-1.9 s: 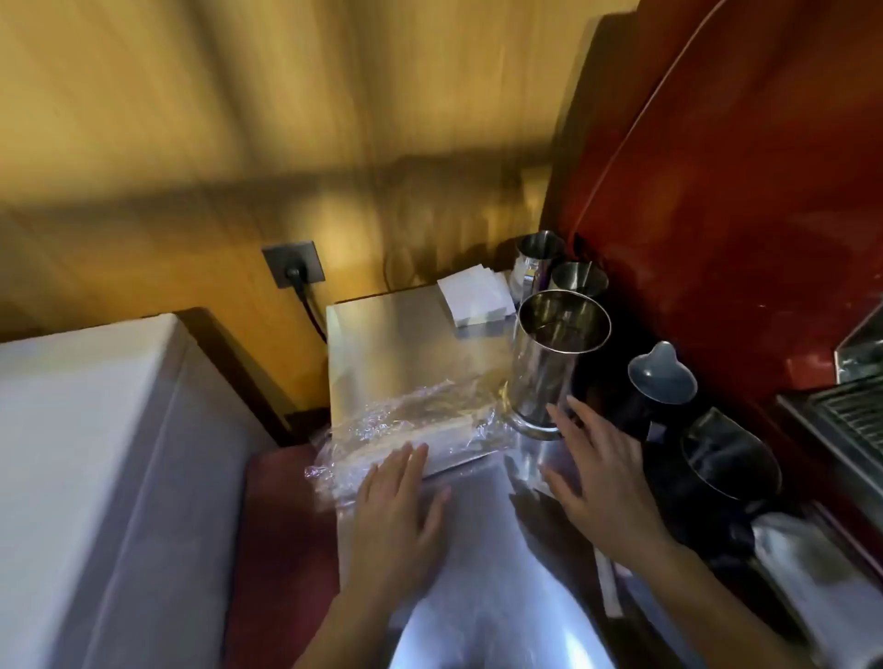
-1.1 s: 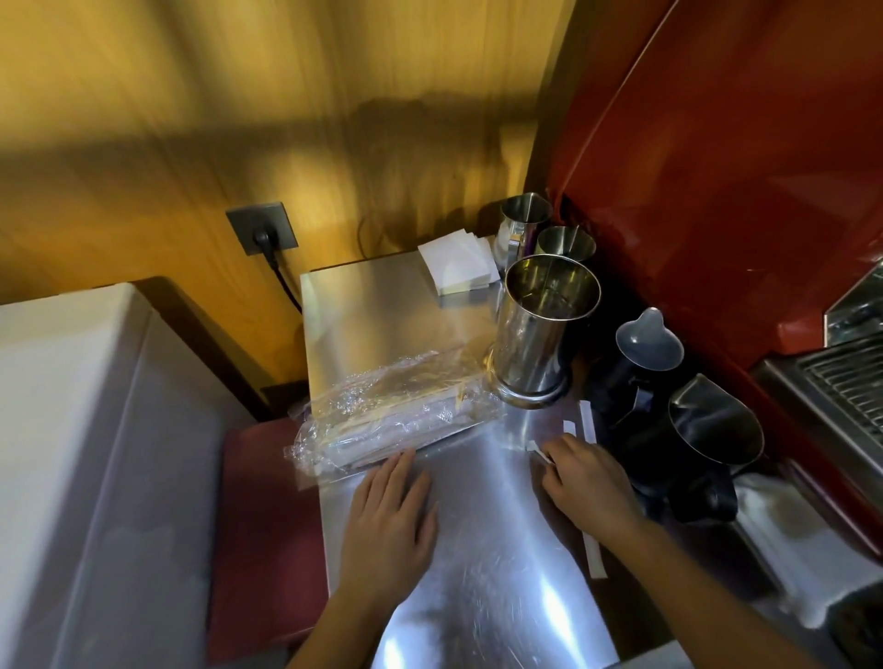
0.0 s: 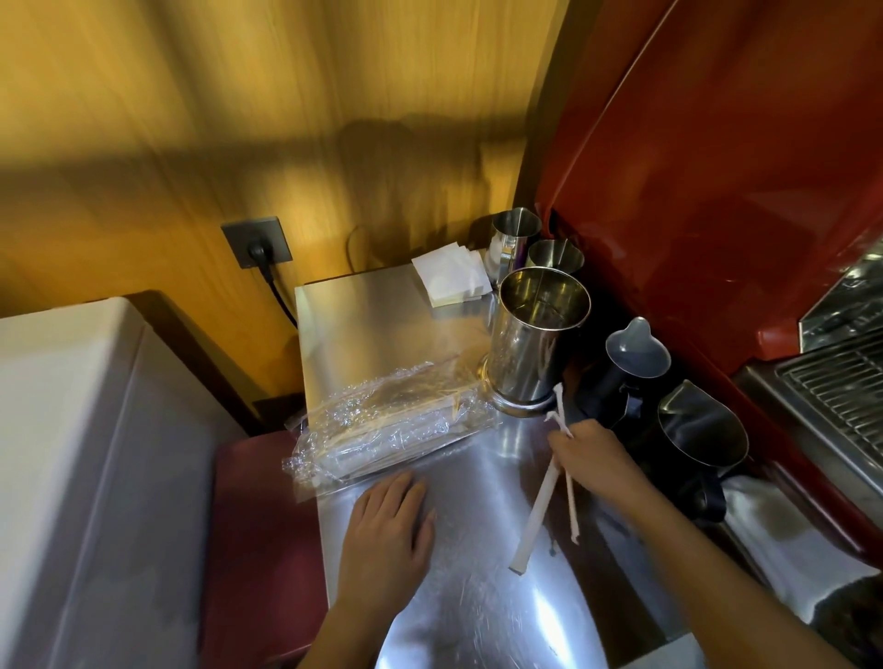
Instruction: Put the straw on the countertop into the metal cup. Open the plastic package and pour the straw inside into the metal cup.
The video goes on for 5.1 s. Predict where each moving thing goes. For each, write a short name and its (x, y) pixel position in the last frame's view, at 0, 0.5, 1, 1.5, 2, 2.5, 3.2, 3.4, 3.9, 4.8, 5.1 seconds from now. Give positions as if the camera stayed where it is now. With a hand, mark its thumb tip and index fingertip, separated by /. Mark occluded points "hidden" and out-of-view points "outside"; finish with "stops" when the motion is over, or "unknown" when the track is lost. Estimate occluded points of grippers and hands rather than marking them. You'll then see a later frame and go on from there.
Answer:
pair of paper-wrapped straws: (566, 458) (600, 275) (530, 301) (516, 294) (516, 294) (516, 294) hidden hidden hidden hidden hidden
single paper-wrapped straw: (538, 513) (538, 513) (538, 513) (540, 507) (524, 503) (581, 247) (527, 293) (516, 302) stops
clear plastic package: (393, 426) (393, 426) (393, 426) (393, 426) (393, 426) (393, 426) (393, 426) (380, 424) (390, 424) (384, 443) (370, 419)
bundle of paper-wrapped straws: (392, 440) (392, 440) (392, 440) (392, 440) (392, 440) (392, 440) (392, 440) (392, 440) (400, 444) (398, 471) (385, 464)
left hand: (430, 517)/(424, 495) (430, 520)/(424, 496) (429, 520)/(425, 496) (428, 518)/(422, 495) (429, 515)/(422, 497) (429, 517)/(425, 496) (426, 523)/(426, 500) (407, 474)/(411, 465) (393, 485)/(384, 432) (424, 485)/(396, 466) (416, 475)/(400, 457)
right hand: (553, 433)/(558, 461) (581, 253)/(582, 290) (548, 272)/(557, 287) (551, 485)/(537, 481) (533, 507)/(525, 495) (567, 245)/(570, 253) (487, 308)/(490, 316) (431, 373)/(434, 372) (416, 444)/(397, 408) (386, 397)/(397, 406) (360, 357)/(378, 348)

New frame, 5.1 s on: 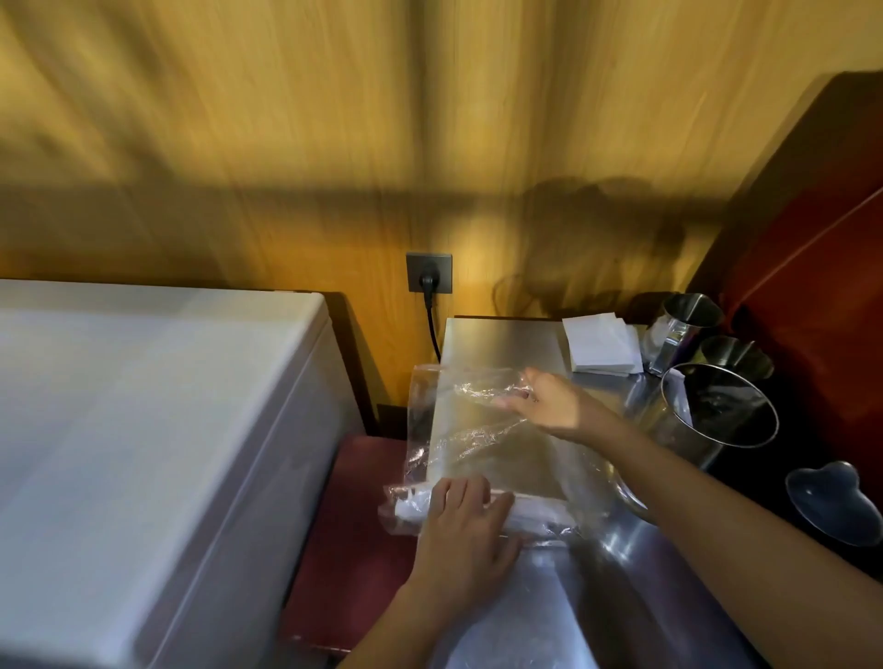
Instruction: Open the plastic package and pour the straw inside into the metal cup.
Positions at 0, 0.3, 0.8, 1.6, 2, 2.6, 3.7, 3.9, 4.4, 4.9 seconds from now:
clear plastic package: (486, 462) (499, 452) (504, 440) (500, 437) (500, 429) (491, 433) (467, 328) (480, 324) (498, 395) (505, 395)
bundle of paper-wrapped straws: (490, 512) (509, 524) (508, 523) (509, 528) (506, 529) (502, 534) (553, 443) (583, 431) (598, 447) (584, 462)
left hand: (522, 538)/(509, 512) (513, 564)/(522, 518) (507, 574)/(515, 562) (483, 312)/(487, 317) (481, 315)/(477, 253) (594, 284)/(580, 298) (556, 239)/(541, 261) (545, 240)/(521, 253) (472, 301)/(459, 307) (461, 314)/(455, 331)
right hand: (496, 402)/(514, 398) (496, 384)/(506, 377) (504, 356)/(524, 351) (548, 327)/(590, 252) (602, 346)/(597, 347) (581, 338)/(581, 335) (632, 421)/(626, 416) (661, 396)/(662, 396) (651, 366)/(647, 373) (656, 367)/(652, 364)

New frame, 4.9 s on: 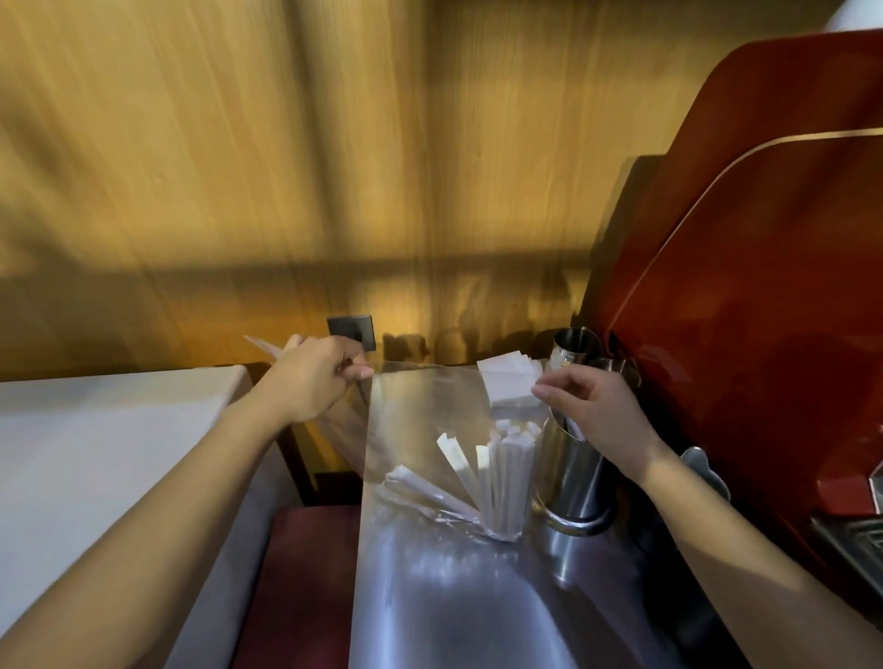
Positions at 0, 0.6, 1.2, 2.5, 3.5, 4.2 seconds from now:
clear plastic package: (421, 435) (408, 431) (408, 434) (434, 421) (556, 266) (807, 268)
bundle of paper-wrapped straws: (494, 483) (484, 456) (459, 491) (452, 489) (565, 374) (791, 423)
left hand: (370, 365)/(362, 380) (359, 382)/(361, 393) (368, 384)/(374, 393) (463, 352)/(470, 357) (576, 128)/(572, 139) (801, 115)/(813, 119)
right hand: (532, 389)/(529, 386) (531, 370)/(525, 376) (520, 364)/(516, 369) (572, 375)/(566, 383) (698, 386)/(696, 391) outside

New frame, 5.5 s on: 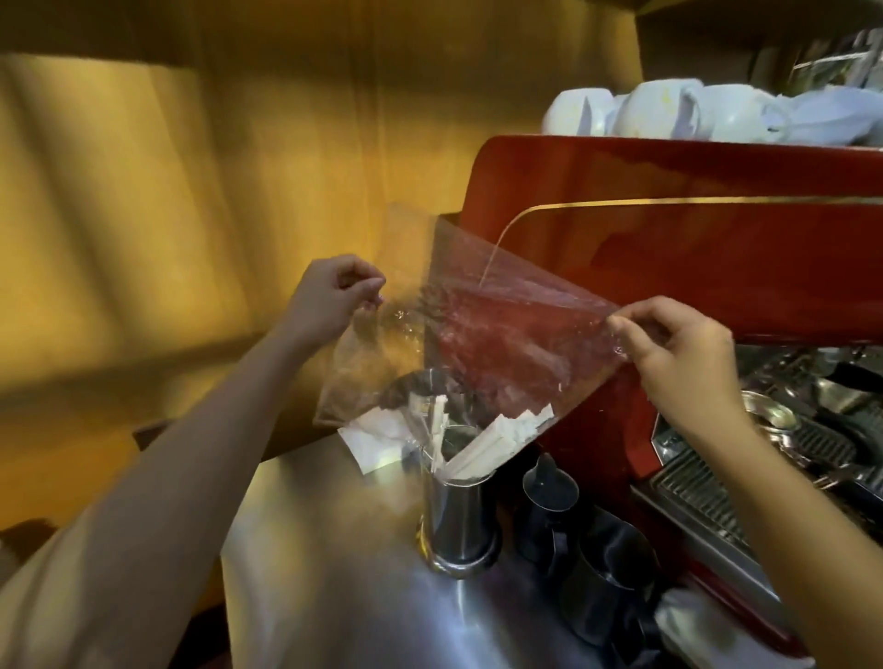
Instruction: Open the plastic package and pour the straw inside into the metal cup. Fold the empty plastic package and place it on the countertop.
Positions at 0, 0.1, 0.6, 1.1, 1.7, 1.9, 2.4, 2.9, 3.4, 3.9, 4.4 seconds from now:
clear plastic package: (462, 338) (457, 344) (440, 358) (431, 355) (433, 392) (430, 404) (421, 371) (412, 352) (359, 295) (314, 484) (276, 511)
bundle of paper-wrapped straws: (493, 444) (490, 441) (480, 439) (476, 438) (482, 437) (481, 439) (474, 462) stops
left hand: (376, 283)/(381, 283) (363, 297)/(366, 297) (347, 330)/(346, 332) (330, 345)/(331, 348) (332, 369)/(337, 368) (324, 375)/(334, 369) (304, 331)/(309, 333) (288, 315)/(278, 295) (203, 256)/(227, 301) (169, 437)/(178, 453) (150, 533)/(149, 545)
right hand: (612, 317)/(606, 325) (591, 298)/(587, 306) (551, 291)/(553, 276) (520, 390)/(517, 375) (534, 374)/(529, 377) (535, 368)/(531, 372) (518, 295)/(519, 316) (511, 268)/(511, 270) (478, 223)/(476, 234) (408, 362)/(412, 382) (380, 468)/(382, 463)

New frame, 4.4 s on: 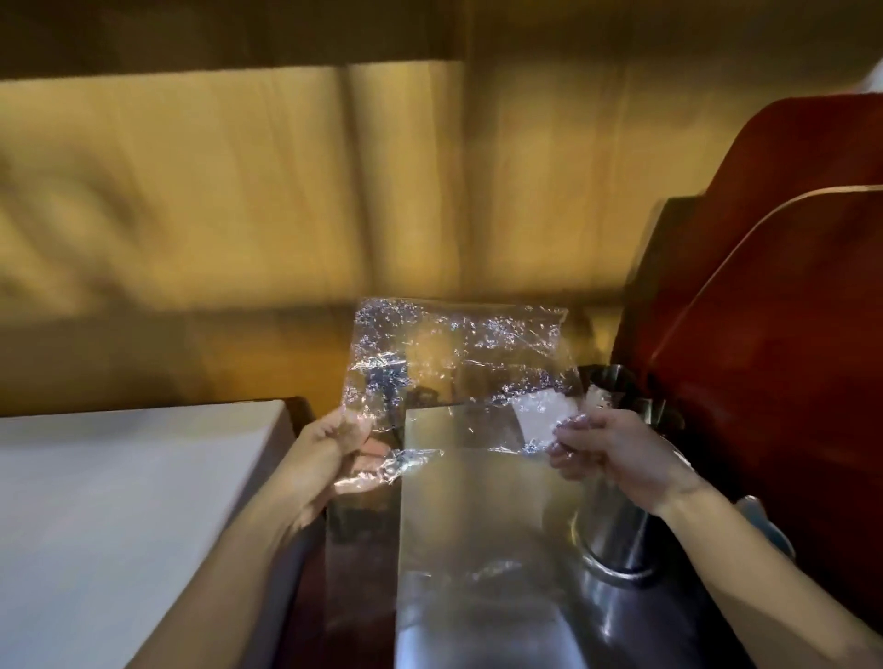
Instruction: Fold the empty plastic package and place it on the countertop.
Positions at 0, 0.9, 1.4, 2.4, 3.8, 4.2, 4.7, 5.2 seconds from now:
clear plastic package: (458, 441) (477, 418) (443, 408) (449, 472) (477, 437) (483, 456) (484, 519) (496, 528)
left hand: (373, 423)/(373, 431) (367, 426)/(383, 421) (342, 431)/(363, 417) (363, 426)/(346, 384) (430, 429)/(428, 449) (415, 433)/(425, 450) (389, 484)/(410, 487) (504, 551)/(506, 514)
right hand: (553, 438)/(555, 435) (585, 432)/(572, 425) (580, 446)/(554, 410) (558, 429)/(552, 383) (543, 426)/(536, 418) (544, 444)/(537, 435) (566, 453)/(555, 462) (509, 499)/(479, 454)

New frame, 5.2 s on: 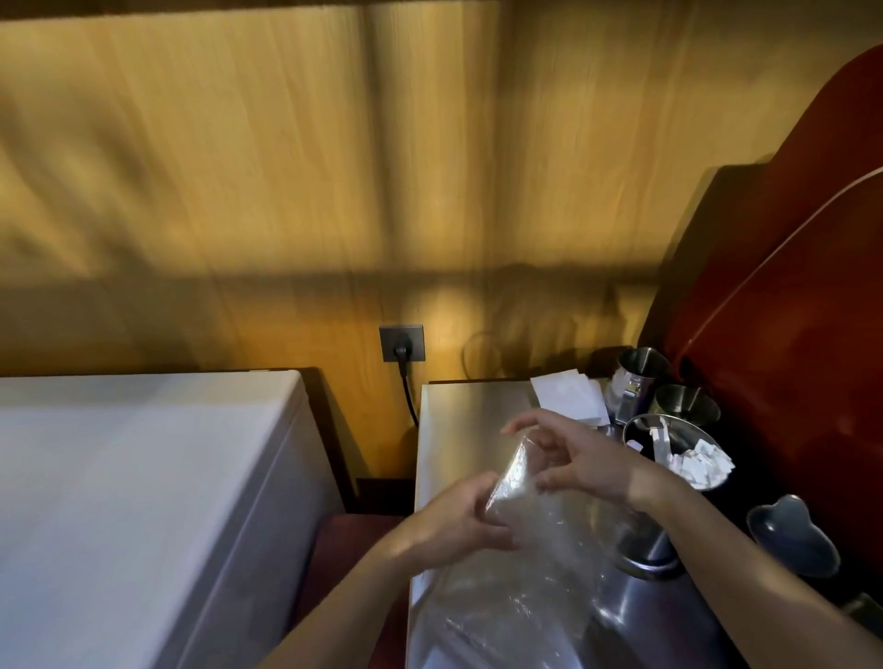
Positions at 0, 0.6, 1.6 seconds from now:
clear plastic package: (517, 517) (485, 508) (483, 479)
left hand: (526, 541)/(528, 502) (467, 491)/(458, 488) (473, 469)/(456, 436)
right hand: (533, 488)/(503, 439) (510, 496)/(517, 463) (496, 459)/(508, 433)

